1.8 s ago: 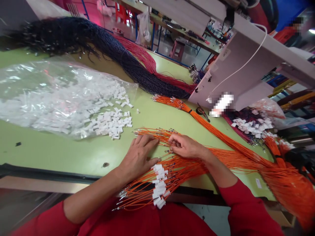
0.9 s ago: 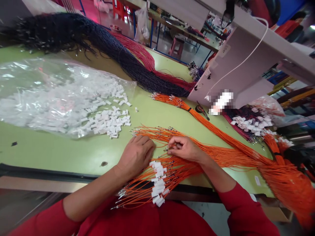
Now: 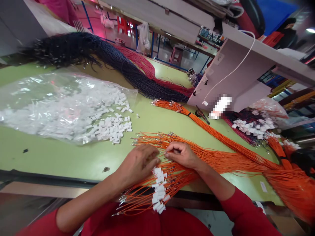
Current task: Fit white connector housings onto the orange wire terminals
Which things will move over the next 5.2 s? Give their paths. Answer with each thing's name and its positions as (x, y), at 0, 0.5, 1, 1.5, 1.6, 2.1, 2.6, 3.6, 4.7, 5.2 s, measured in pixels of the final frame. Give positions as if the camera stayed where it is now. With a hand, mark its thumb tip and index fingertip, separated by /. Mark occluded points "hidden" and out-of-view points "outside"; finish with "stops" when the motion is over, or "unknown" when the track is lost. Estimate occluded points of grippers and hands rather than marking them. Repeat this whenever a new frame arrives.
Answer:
white connector housing: hidden hidden hidden hidden (119, 138) (149, 151) (161, 151) (164, 154) (162, 150) (165, 154)
left hand: (157, 158)/(158, 159) (148, 156)/(151, 154) (112, 135)/(119, 131) (116, 137)/(118, 137) (117, 139)/(119, 141) (152, 149)/(149, 147) (163, 149)/(160, 150) (167, 153)/(163, 154) (167, 149)/(162, 151) (168, 150)/(164, 155)

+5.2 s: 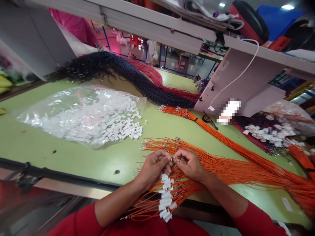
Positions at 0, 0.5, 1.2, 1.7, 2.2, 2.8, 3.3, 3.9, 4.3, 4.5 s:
white connector housing: (172, 159) (164, 171) (164, 171) hidden hidden hidden hidden hidden hidden hidden
white connector housing: hidden hidden (151, 147) (169, 156) (169, 157) (172, 160) (171, 160) (166, 162) stops
left hand: (175, 155)/(170, 160) (155, 163)/(161, 163) (153, 148)/(152, 147) (171, 155)/(169, 157) (172, 156)/(169, 158) (174, 158)/(170, 160) (175, 159)/(171, 161) (150, 154)/(154, 151) (135, 140)/(137, 140) (154, 149)/(151, 149)
right hand: (174, 160)/(176, 163) (173, 159)/(172, 159) (173, 157)/(175, 159) (174, 158)/(176, 162) (175, 158)/(176, 162) (174, 160)/(175, 163) (173, 161)/(174, 165) (173, 158)/(172, 157) stops

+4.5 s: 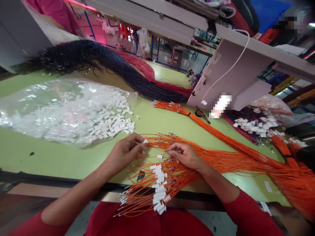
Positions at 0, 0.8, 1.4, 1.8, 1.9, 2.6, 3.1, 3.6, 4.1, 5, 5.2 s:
white connector housing: (145, 142) (164, 152) (165, 152) (165, 153) (164, 153) (164, 165) (161, 159) stops
white connector housing: hidden hidden hidden hidden hidden hidden hidden (126, 132) (153, 147) (162, 154) (163, 155)
left hand: (147, 145)/(144, 145) (167, 153)/(163, 152) (167, 153)/(163, 152) (168, 154)/(164, 154) (168, 154)/(164, 154) (163, 165)/(165, 167) (130, 134)/(129, 134) (125, 134)/(127, 135) (152, 147)/(152, 148) (161, 155)/(163, 157) (162, 156)/(164, 158)
right hand: (168, 152)/(168, 153) (168, 153)/(171, 154) (168, 154)/(171, 155) (168, 156)/(170, 157) (168, 156)/(170, 157) (167, 151)/(168, 153) (166, 153)/(168, 156) (165, 151)/(164, 150) (164, 152)/(164, 154) (167, 159)/(168, 162) (166, 160)/(168, 163)

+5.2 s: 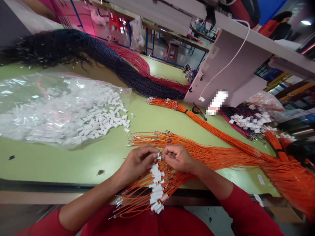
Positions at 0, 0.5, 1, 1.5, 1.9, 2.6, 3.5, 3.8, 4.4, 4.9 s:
small bunch of orange wires: hidden hidden hidden (164, 142) (162, 142) (165, 141) (161, 143) (160, 142) (160, 150) (163, 147)
left hand: (159, 155)/(161, 157) (157, 157)/(161, 160) (146, 156)/(153, 153) (149, 157)/(152, 160) (150, 160)/(152, 164) (147, 157)/(152, 140) (147, 156)/(152, 155) stops
right hand: (163, 158)/(164, 161) (162, 159)/(162, 162) (163, 153)/(162, 154) (163, 144)/(161, 147) (161, 143)/(161, 148) (163, 142)/(164, 144) (160, 144)/(161, 147) (160, 144)/(160, 147) (159, 153)/(160, 154) (162, 150)/(163, 152)

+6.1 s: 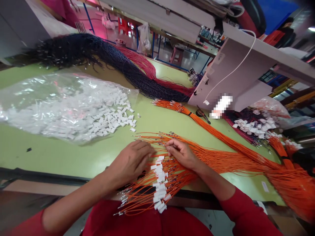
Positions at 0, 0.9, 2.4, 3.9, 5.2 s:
small bunch of orange wires: (168, 146) (168, 151) (170, 149) (168, 155) (169, 150)
white connector housing: hidden hidden (151, 144) (162, 156) (161, 159)
left hand: (149, 155)/(155, 157) (163, 153)/(162, 156) (150, 146)/(150, 145) (164, 156)/(165, 158) (163, 152)/(164, 148)
right hand: (166, 148)/(167, 151) (166, 151)/(168, 152) (166, 150)/(169, 153) (165, 157)/(165, 159) (165, 150)/(168, 150)

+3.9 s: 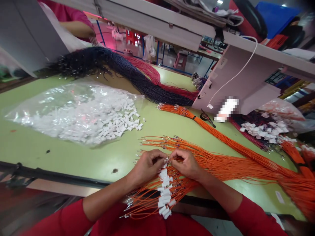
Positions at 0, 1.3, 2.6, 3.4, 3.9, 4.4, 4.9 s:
small bunch of orange wires: (172, 159) (174, 154) (174, 153) (174, 155) (172, 157) (174, 151) (174, 152)
left hand: (169, 160)/(169, 162) (167, 156)/(169, 152) (166, 150)/(164, 151) (169, 155)/(165, 155) (169, 160)/(166, 162) (138, 129)/(140, 130) (140, 127)/(141, 129)
right hand: (170, 160)/(170, 163) (170, 154)/(173, 154) (171, 154)/(173, 157) (171, 156)/(172, 158) (170, 158)/(171, 161) (173, 151)/(170, 152) (171, 152)/(170, 154)

